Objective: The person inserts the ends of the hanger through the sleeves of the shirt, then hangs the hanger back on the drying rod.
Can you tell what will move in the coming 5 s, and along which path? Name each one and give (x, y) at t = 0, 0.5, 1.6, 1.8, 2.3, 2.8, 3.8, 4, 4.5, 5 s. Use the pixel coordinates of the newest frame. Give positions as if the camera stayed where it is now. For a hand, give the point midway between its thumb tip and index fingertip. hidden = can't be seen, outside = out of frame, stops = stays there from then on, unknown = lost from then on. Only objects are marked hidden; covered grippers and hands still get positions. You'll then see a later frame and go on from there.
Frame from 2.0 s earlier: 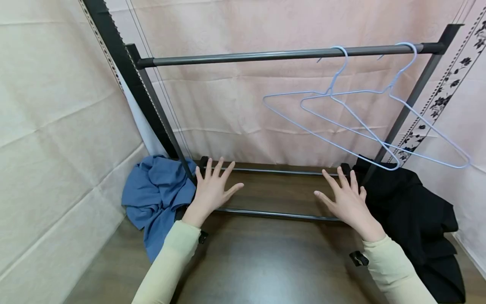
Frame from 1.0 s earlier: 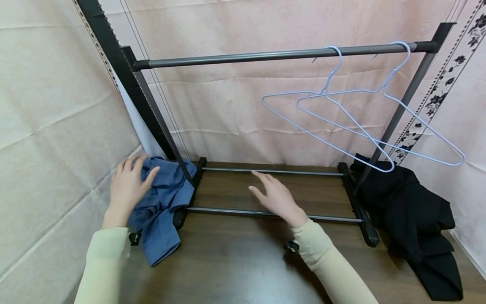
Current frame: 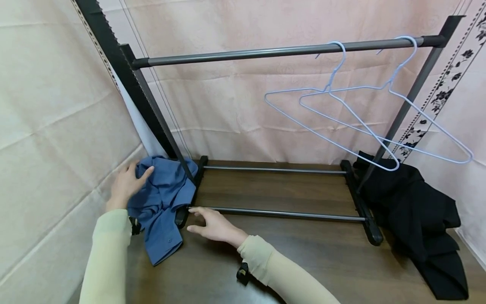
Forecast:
blue button-up shirt: (162, 199) (168, 198) (167, 207) (168, 209) (176, 217) (189, 221) (234, 171) (248, 174) (269, 201) (268, 220)
left hand: (142, 164) (149, 170) (142, 187) (139, 191) (150, 199) (186, 194) (228, 194) (241, 205) (250, 220) (250, 214)
right hand: (186, 218) (191, 215) (196, 207) (197, 206) (192, 211) (196, 204) (245, 174) (260, 180) (283, 188) (271, 198)

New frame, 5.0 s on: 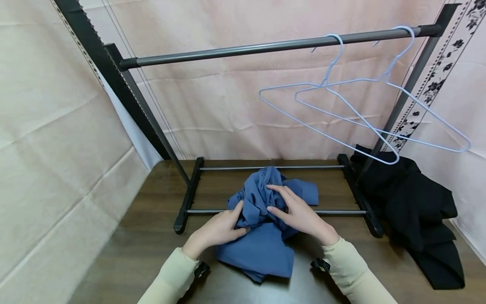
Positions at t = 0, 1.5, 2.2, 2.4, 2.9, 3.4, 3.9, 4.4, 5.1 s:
blue button-up shirt: (263, 220) (263, 220) (264, 216) (264, 216) (265, 212) (272, 191) (274, 176) (279, 201) (275, 213)
left hand: (246, 214) (242, 239) (253, 252) (252, 246) (242, 235) (208, 205) (168, 156) (187, 192) (185, 217)
right hand: (266, 196) (294, 199) (286, 224) (287, 221) (294, 214) (337, 181) (386, 158) (385, 190) (363, 240)

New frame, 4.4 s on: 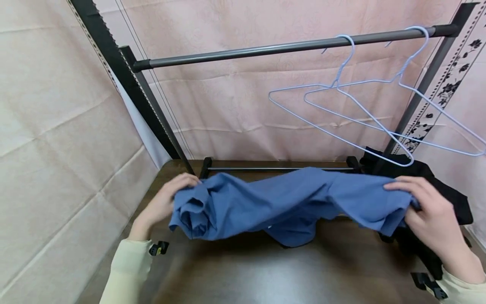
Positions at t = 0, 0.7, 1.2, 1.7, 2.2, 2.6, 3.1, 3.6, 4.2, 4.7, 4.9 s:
blue button-up shirt: (287, 203) (282, 215) (286, 213) (286, 214) (286, 216) (293, 210) (304, 202) (317, 194) (283, 196) (269, 205) (263, 208)
left hand: (195, 191) (193, 216) (232, 194) (270, 231) (260, 227) (262, 206) (274, 165) (268, 144) (214, 151) (194, 158) (188, 167)
right hand: (396, 193) (372, 244) (372, 194) (346, 228) (345, 235) (363, 210) (385, 168) unknown

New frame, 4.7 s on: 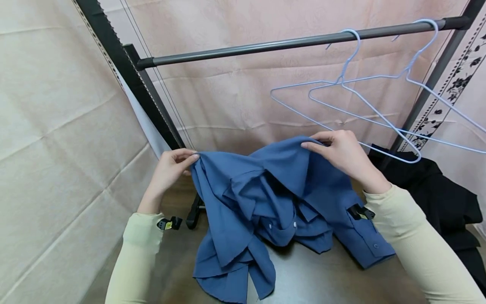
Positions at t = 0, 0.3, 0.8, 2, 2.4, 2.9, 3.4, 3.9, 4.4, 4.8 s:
blue button-up shirt: (272, 203) (266, 206) (263, 215) (272, 219) (273, 223) (273, 220) (262, 204) (274, 175) (270, 204) (265, 222)
left hand: (197, 156) (192, 165) (193, 181) (283, 191) (276, 205) (271, 204) (258, 160) (236, 126) (233, 171) (210, 193)
right hand: (303, 144) (284, 147) (266, 158) (313, 222) (304, 229) (307, 225) (331, 181) (346, 122) (329, 163) (334, 200)

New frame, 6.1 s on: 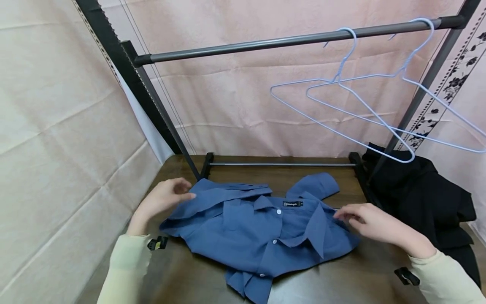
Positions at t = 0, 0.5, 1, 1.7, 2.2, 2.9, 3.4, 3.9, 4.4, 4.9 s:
blue button-up shirt: (260, 231) (260, 231) (263, 231) (263, 231) (268, 216) (266, 213) (266, 216) (267, 219) (269, 219) (268, 225)
left hand: (193, 192) (247, 207) (251, 208) (243, 202) (239, 164) (230, 158) (230, 166) (250, 177) (249, 172) (250, 169)
right hand: (337, 219) (321, 217) (320, 228) (323, 216) (330, 166) (331, 152) (322, 159) (320, 163) (321, 168) (316, 165)

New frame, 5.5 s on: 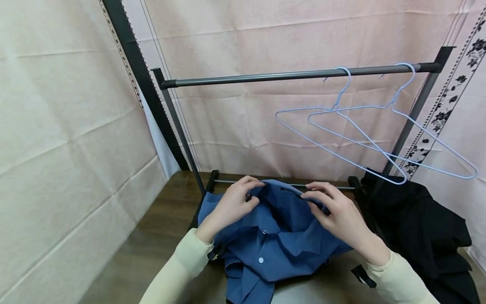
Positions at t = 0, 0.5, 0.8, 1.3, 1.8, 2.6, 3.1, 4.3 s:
left hand: (259, 191) (259, 197) (257, 196) (249, 196) (248, 194) (262, 196) (244, 187) (245, 182)
right hand: (304, 202) (311, 208) (314, 204) (321, 204) (322, 200) (296, 196) (311, 190) (311, 190)

